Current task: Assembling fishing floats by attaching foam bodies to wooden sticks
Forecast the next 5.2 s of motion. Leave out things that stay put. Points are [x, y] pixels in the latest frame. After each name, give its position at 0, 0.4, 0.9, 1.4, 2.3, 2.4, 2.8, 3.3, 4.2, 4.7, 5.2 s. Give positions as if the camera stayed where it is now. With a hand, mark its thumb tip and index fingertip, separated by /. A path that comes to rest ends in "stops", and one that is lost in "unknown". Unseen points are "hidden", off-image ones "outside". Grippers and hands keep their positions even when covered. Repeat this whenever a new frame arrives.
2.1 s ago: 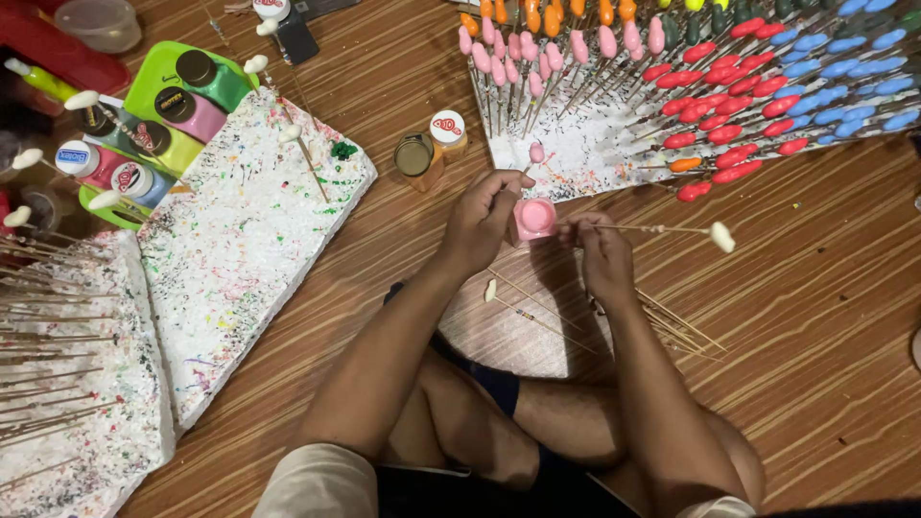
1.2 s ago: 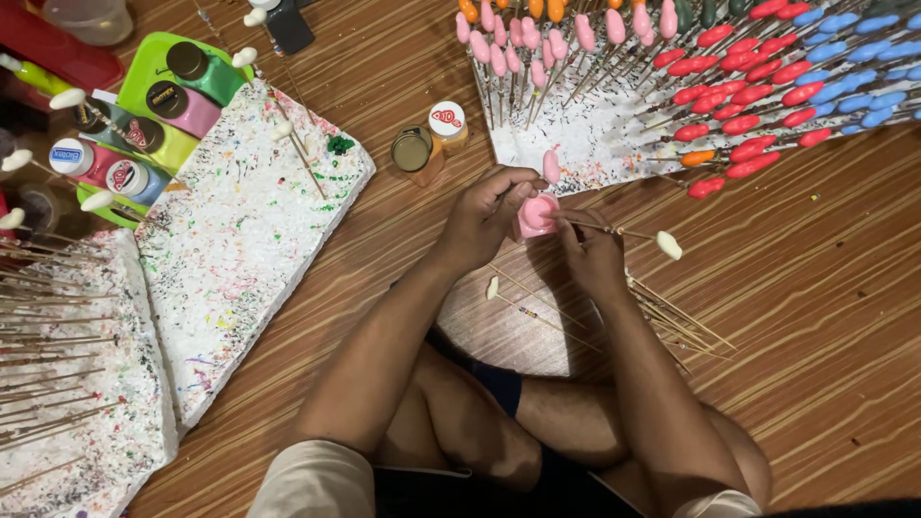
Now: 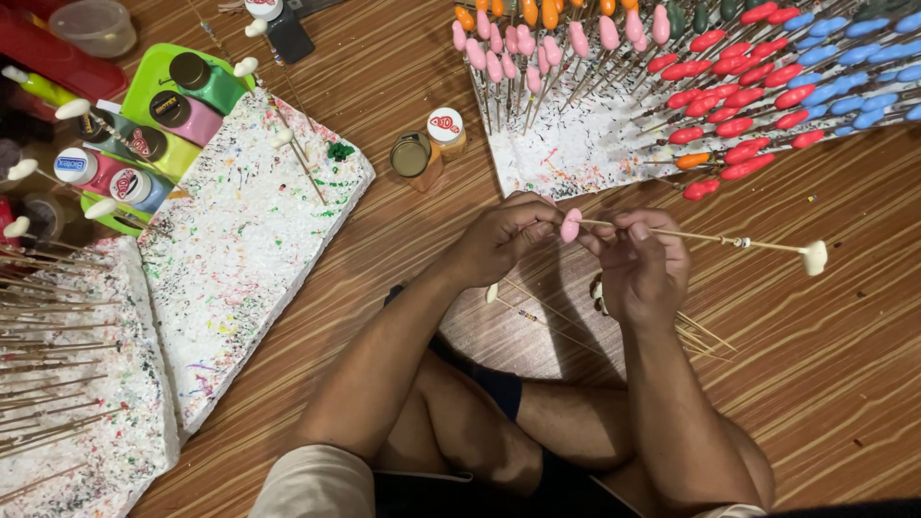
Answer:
pink foam float on a wooden stick: [568, 227] [568, 228] [543, 202] [547, 200] [563, 226] [563, 226] [563, 227] [543, 176] [525, 147] [538, 163] [522, 144]
white foam float on a wooden stick: [708, 239] [708, 239] [641, 225] [618, 228] [683, 225] [683, 225] [685, 225] [721, 206] [642, 185] [634, 179] [632, 184]
left hand: [550, 227]/[565, 230] [549, 227]/[566, 230] [526, 204]/[541, 205] [531, 203]/[545, 205] [553, 226]/[567, 233] [552, 227]/[566, 233] [552, 228]/[567, 232] [521, 193]/[538, 192] [507, 183]/[519, 159] [524, 192]/[530, 172] [518, 173]/[524, 153]
right hand: [642, 229]/[626, 223] [643, 224]/[626, 220] [577, 218]/[571, 216] [564, 225]/[560, 221] [645, 223]/[633, 217] [645, 224]/[633, 218] [644, 225]/[632, 217] [634, 203]/[631, 194] [609, 185]/[614, 188] [605, 185]/[609, 188] [576, 203]/[577, 196]

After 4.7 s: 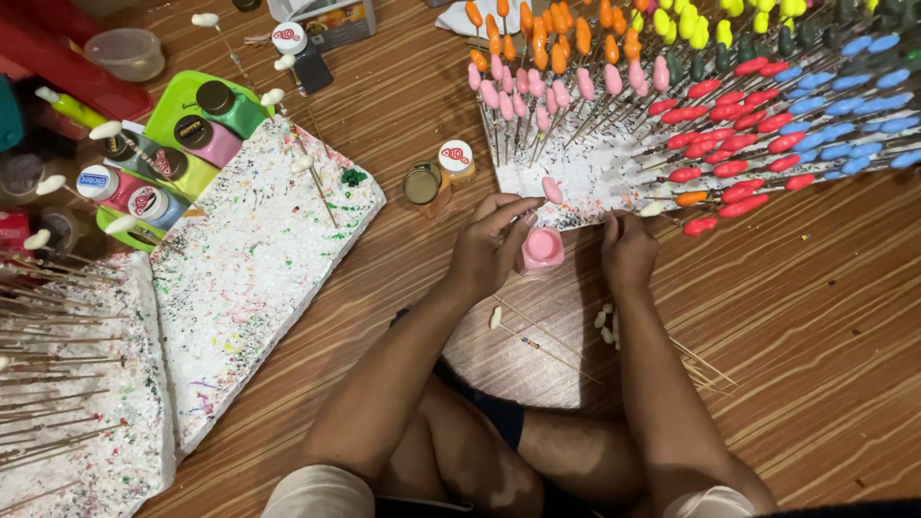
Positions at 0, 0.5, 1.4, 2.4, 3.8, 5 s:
pink foam float on a wooden stick: [551, 194] [536, 177] [551, 134] [534, 139] [535, 131] [535, 131]
white foam float on a wooden stick: [636, 211] [636, 216] [636, 216] [636, 216] [636, 216] [689, 262]
small open jar of pink paint: [541, 249] [541, 249] [542, 251] [533, 252] [562, 248] [562, 248]
left hand: [535, 220]/[541, 202] [529, 202]/[536, 184] [509, 248]/[503, 250] [503, 256]/[495, 252] [557, 244]/[569, 230] [558, 233]/[566, 219]
right hand: [608, 217]/[612, 220] [582, 233]/[584, 226] [539, 165]/[541, 163] [528, 175]/[530, 169] [606, 234]/[621, 213] [647, 223]/[649, 220]

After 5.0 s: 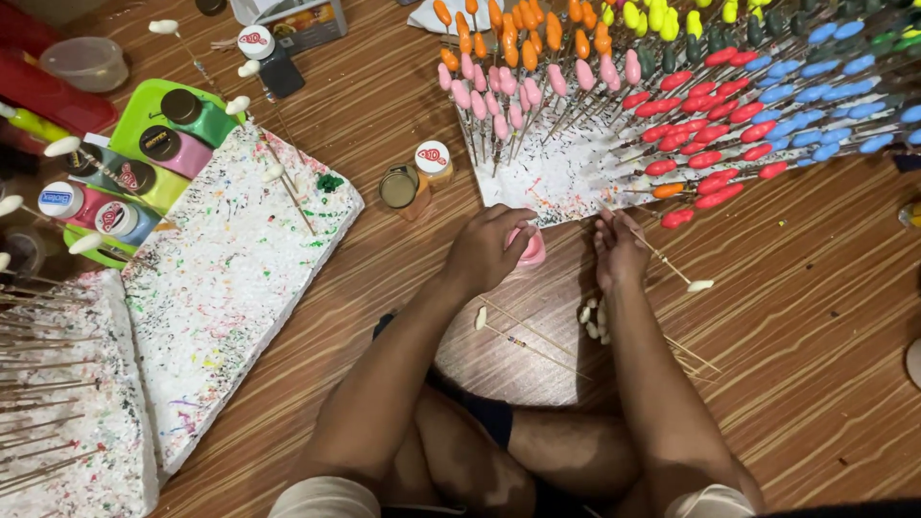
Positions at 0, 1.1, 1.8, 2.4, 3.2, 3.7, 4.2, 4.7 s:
white foam float on a wooden stick: [661, 255] [665, 249] [671, 249] [689, 280] [693, 288] [710, 246] [716, 246] [750, 252]
left hand: [529, 232]/[536, 218] [525, 233]/[532, 220] [525, 235]/[530, 220] [535, 249]/[548, 227] [563, 244]/[565, 258] [573, 255]/[574, 252] [581, 260]/[587, 253] [499, 205]/[480, 210]
right hand: [620, 218]/[622, 214] [636, 221]/[625, 229] [628, 223]/[626, 221] [639, 247]/[637, 240] [616, 268]/[606, 260] [635, 246]/[627, 255] [654, 241]/[645, 257] [688, 233]/[678, 248]

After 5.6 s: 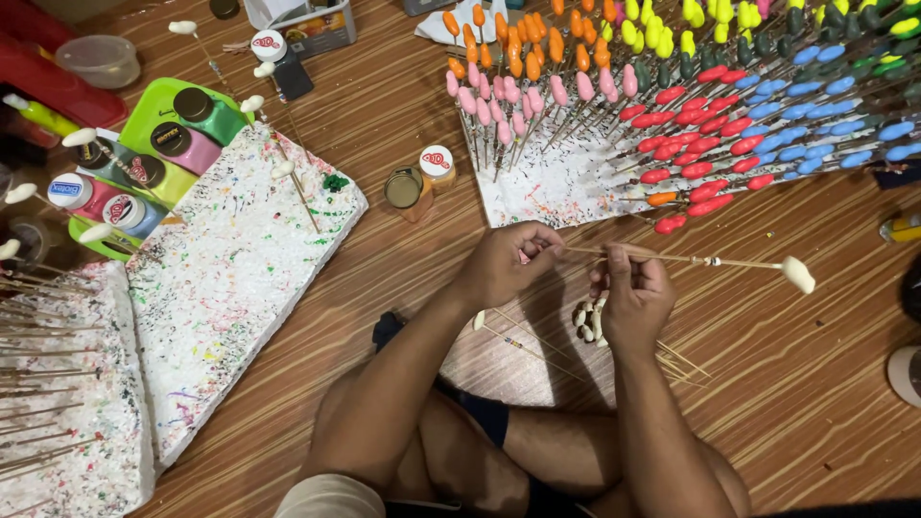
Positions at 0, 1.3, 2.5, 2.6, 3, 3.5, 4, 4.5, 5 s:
white foam float on a wooden stick: [685, 259] [566, 248] [584, 311] [583, 312] [580, 311] [585, 310] stops
left hand: [559, 258]/[562, 247] [560, 256]/[567, 240] [591, 303]/[605, 298] [587, 302]/[603, 296] [586, 298]/[600, 291] [592, 304]/[602, 289] [590, 305]/[601, 286] [589, 306]/[598, 294] [587, 297]/[601, 284]
right hand: [619, 249]/[612, 249] [560, 284]/[559, 283] [614, 258]/[625, 243] [624, 255]/[628, 244] [624, 256]/[630, 241] [624, 253]/[631, 246] [624, 255]/[634, 252] [630, 255]/[633, 259] [631, 260]/[634, 263]

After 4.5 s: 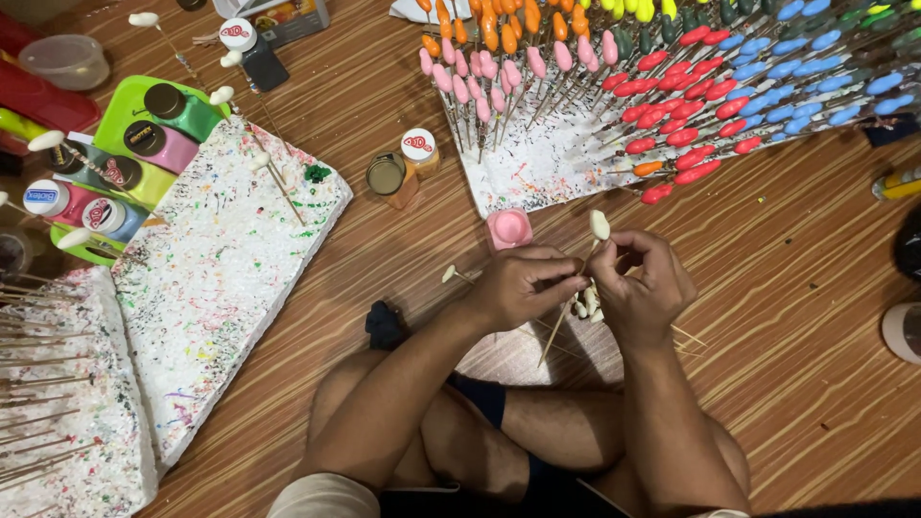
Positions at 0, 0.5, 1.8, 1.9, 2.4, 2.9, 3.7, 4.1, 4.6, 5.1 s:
left hand: [578, 286]/[586, 274] [575, 277]/[589, 263] [575, 271]/[589, 263] [573, 271]/[588, 262] [573, 275]/[584, 259] [574, 276]/[582, 257] [572, 274]/[584, 259] [568, 263]/[583, 251] [563, 256]/[584, 257] [567, 260]/[583, 266]
right hand: [617, 232]/[619, 236] [619, 238]/[621, 241] [607, 228]/[611, 226] [607, 229]/[610, 226] [609, 242]/[615, 229] [612, 238]/[617, 229] [614, 234]/[617, 237] [627, 241]/[624, 237] [611, 232]/[624, 206] [627, 226]/[632, 217]

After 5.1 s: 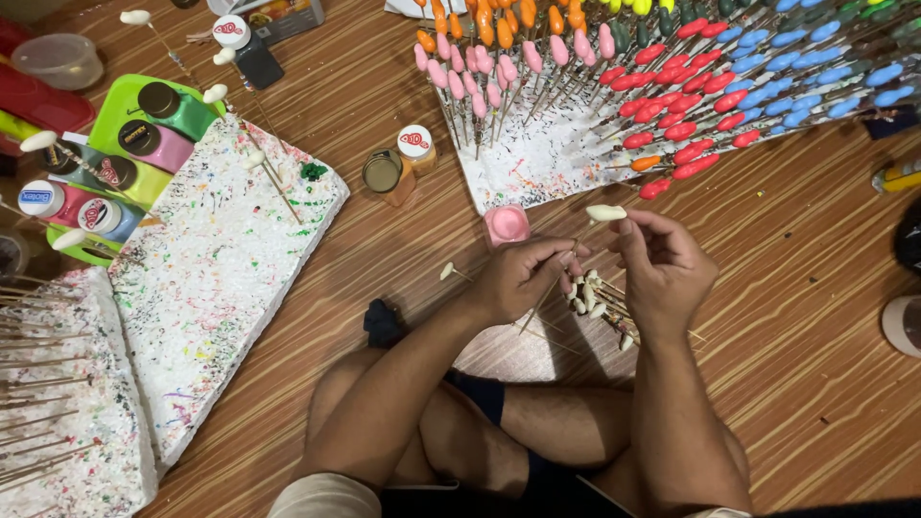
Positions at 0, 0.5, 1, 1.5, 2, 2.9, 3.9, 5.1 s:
white foam float on a wooden stick: [566, 265] [569, 267] [570, 270] [567, 265] [556, 245] [546, 243] [550, 242] [558, 248]
small open jar of pink paint: [507, 224] [507, 224] [507, 224] [507, 224] [507, 224] [507, 224] [497, 243] [501, 236]
left hand: [565, 255]/[582, 261] [570, 264]/[585, 256] [569, 263]/[589, 264] [568, 255]/[585, 253] [556, 244]/[551, 220] [513, 204]/[525, 210] [472, 245]/[469, 260] [507, 252]/[518, 252]
right hand: [626, 221]/[631, 212] [632, 222]/[637, 220] [634, 224]/[638, 221] [641, 224]/[623, 227] [553, 256]/[544, 242] [549, 262]/[547, 243] [539, 243]/[530, 245] [551, 244]/[537, 238]

